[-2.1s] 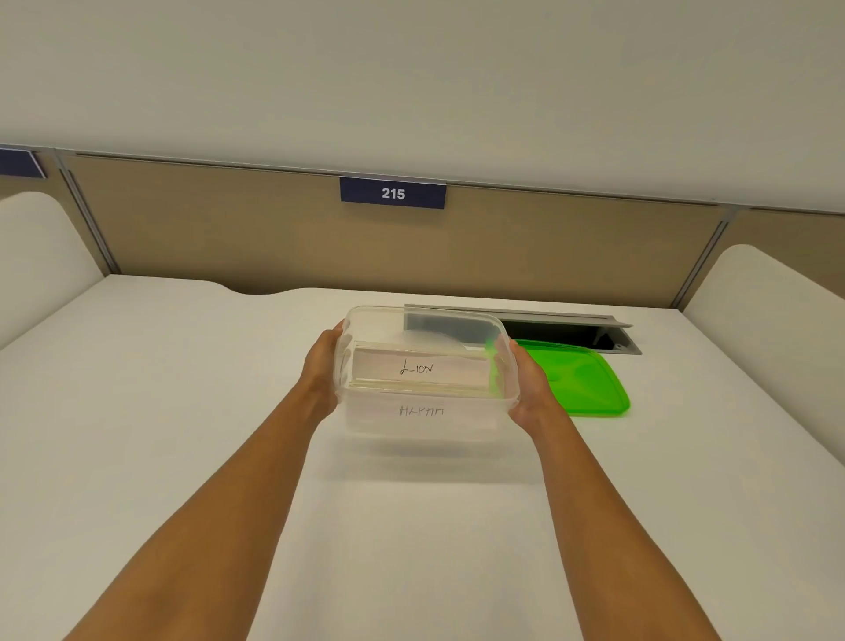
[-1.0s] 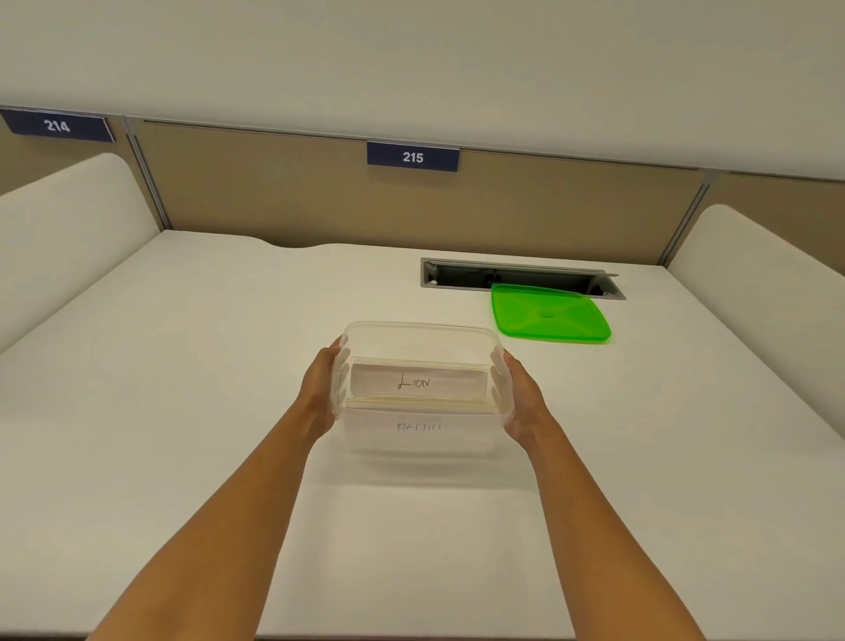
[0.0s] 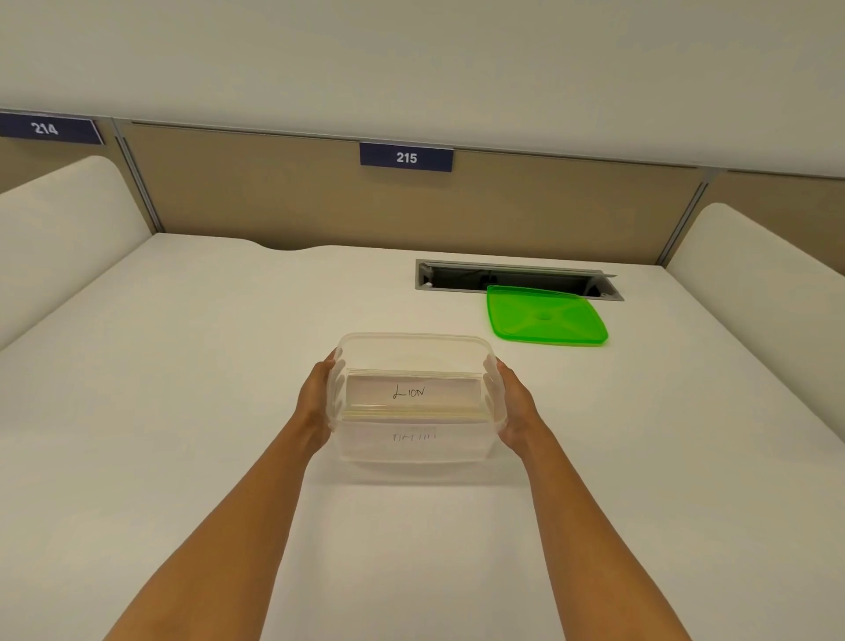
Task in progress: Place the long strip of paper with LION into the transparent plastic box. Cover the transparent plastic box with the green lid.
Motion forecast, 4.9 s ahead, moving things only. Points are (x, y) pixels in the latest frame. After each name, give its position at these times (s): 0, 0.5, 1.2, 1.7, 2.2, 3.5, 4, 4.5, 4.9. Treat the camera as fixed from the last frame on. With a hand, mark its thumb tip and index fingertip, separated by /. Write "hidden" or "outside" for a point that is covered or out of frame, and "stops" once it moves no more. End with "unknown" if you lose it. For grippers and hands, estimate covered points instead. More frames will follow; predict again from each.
green plastic lid: (545, 316) (545, 316) (545, 316) (545, 316) (542, 318) (478, 317) (428, 363) (424, 380) (418, 379)
left hand: (338, 363)/(344, 349) (339, 363)/(349, 365) (366, 295)/(375, 289) (476, 275)/(476, 279) (491, 298)/(479, 300) (400, 313)/(405, 276) (337, 360)/(333, 318) (336, 371)/(331, 341) (329, 360)/(330, 339)
right hand: (491, 359)/(480, 360) (494, 362)/(477, 360) (545, 326)/(537, 318) (594, 295)/(593, 294) (587, 307)/(598, 306) (573, 295)/(557, 285) (511, 348)/(498, 334) (497, 357)/(496, 344) (490, 355)/(489, 341)

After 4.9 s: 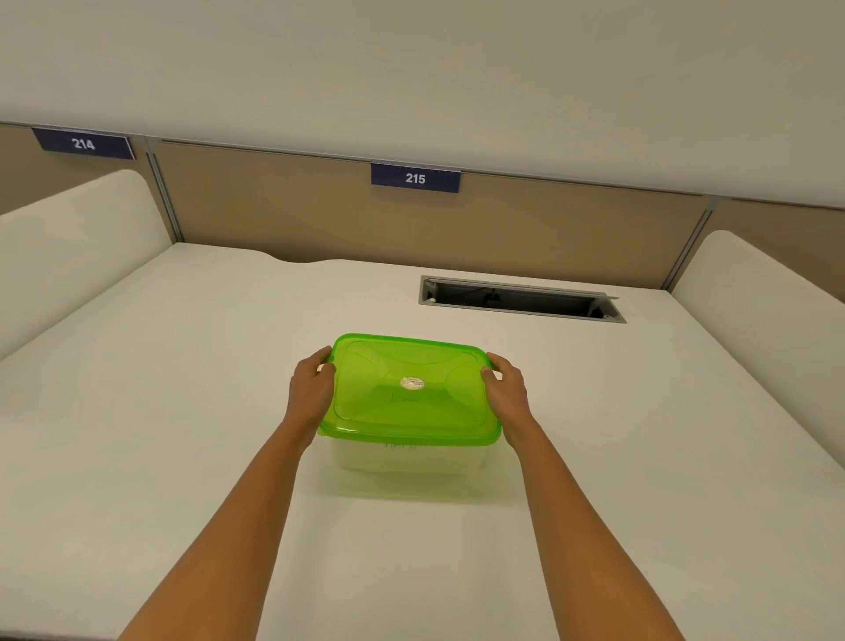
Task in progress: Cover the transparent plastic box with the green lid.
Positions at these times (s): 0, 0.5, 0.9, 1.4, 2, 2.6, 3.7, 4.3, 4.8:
left hand: (326, 366)/(329, 346) (337, 338)/(349, 352) (342, 335)/(342, 333) (338, 331)/(342, 335) (337, 332)/(341, 334) (337, 332)/(341, 336) (345, 325)/(342, 340) (346, 327)/(346, 351) (350, 336)/(334, 350)
right hand: (484, 368)/(485, 355) (485, 358)/(483, 352) (491, 360)/(484, 351) (486, 346)/(483, 357) stops

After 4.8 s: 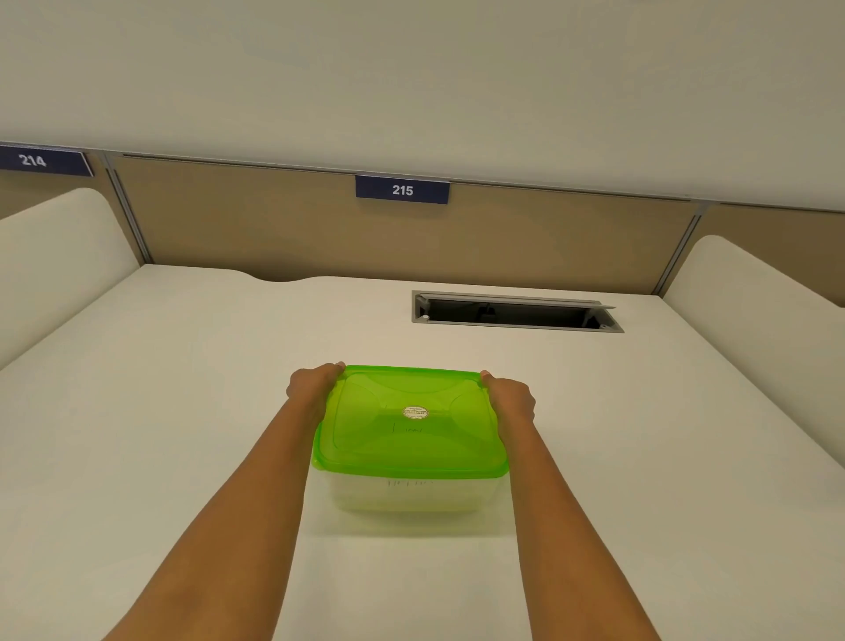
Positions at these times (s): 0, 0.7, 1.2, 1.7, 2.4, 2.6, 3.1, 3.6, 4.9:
left hand: (345, 369)/(327, 383) (362, 378)/(351, 360) (373, 401)/(359, 381) (368, 405)/(355, 385) (321, 419)/(316, 443) (322, 418)/(317, 442) (323, 419)/(321, 445) (313, 426)/(307, 435) (340, 365)/(335, 384)
right hand: (484, 372)/(489, 393) (489, 363)/(493, 384) (497, 419)/(496, 426) (495, 453)/(498, 447) (494, 451)/(496, 443) (495, 450)/(495, 443) (493, 451)/(494, 444) (492, 454)/(496, 449) (479, 368)/(483, 391)

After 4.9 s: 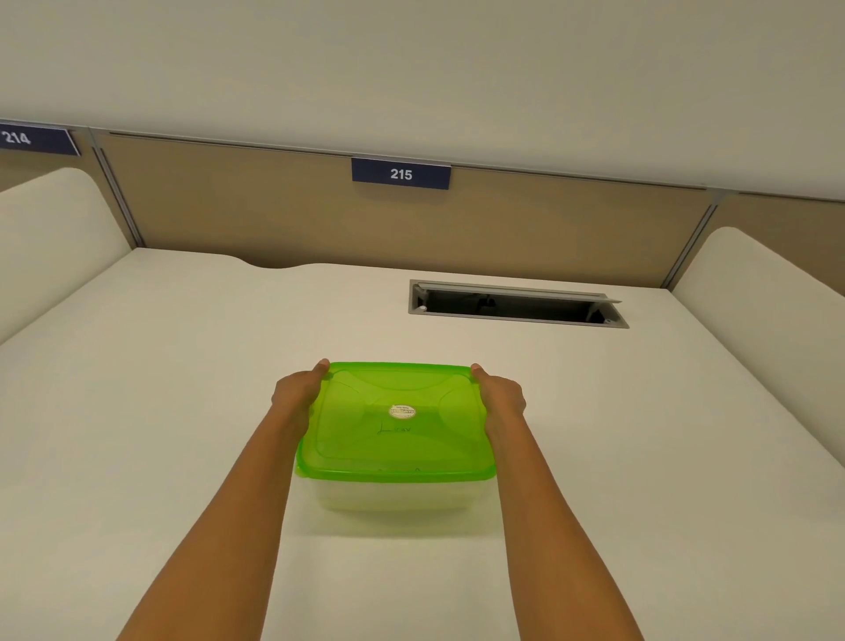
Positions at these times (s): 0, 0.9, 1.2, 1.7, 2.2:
left hand: (328, 359)/(323, 379) (303, 386)/(306, 388) (297, 425)/(303, 433) (303, 438)/(297, 446) (291, 438)/(310, 471)
right hand: (474, 366)/(478, 389) (477, 391)/(479, 396) (482, 436)/(484, 433) (479, 458)/(486, 452) (481, 447)/(486, 446)

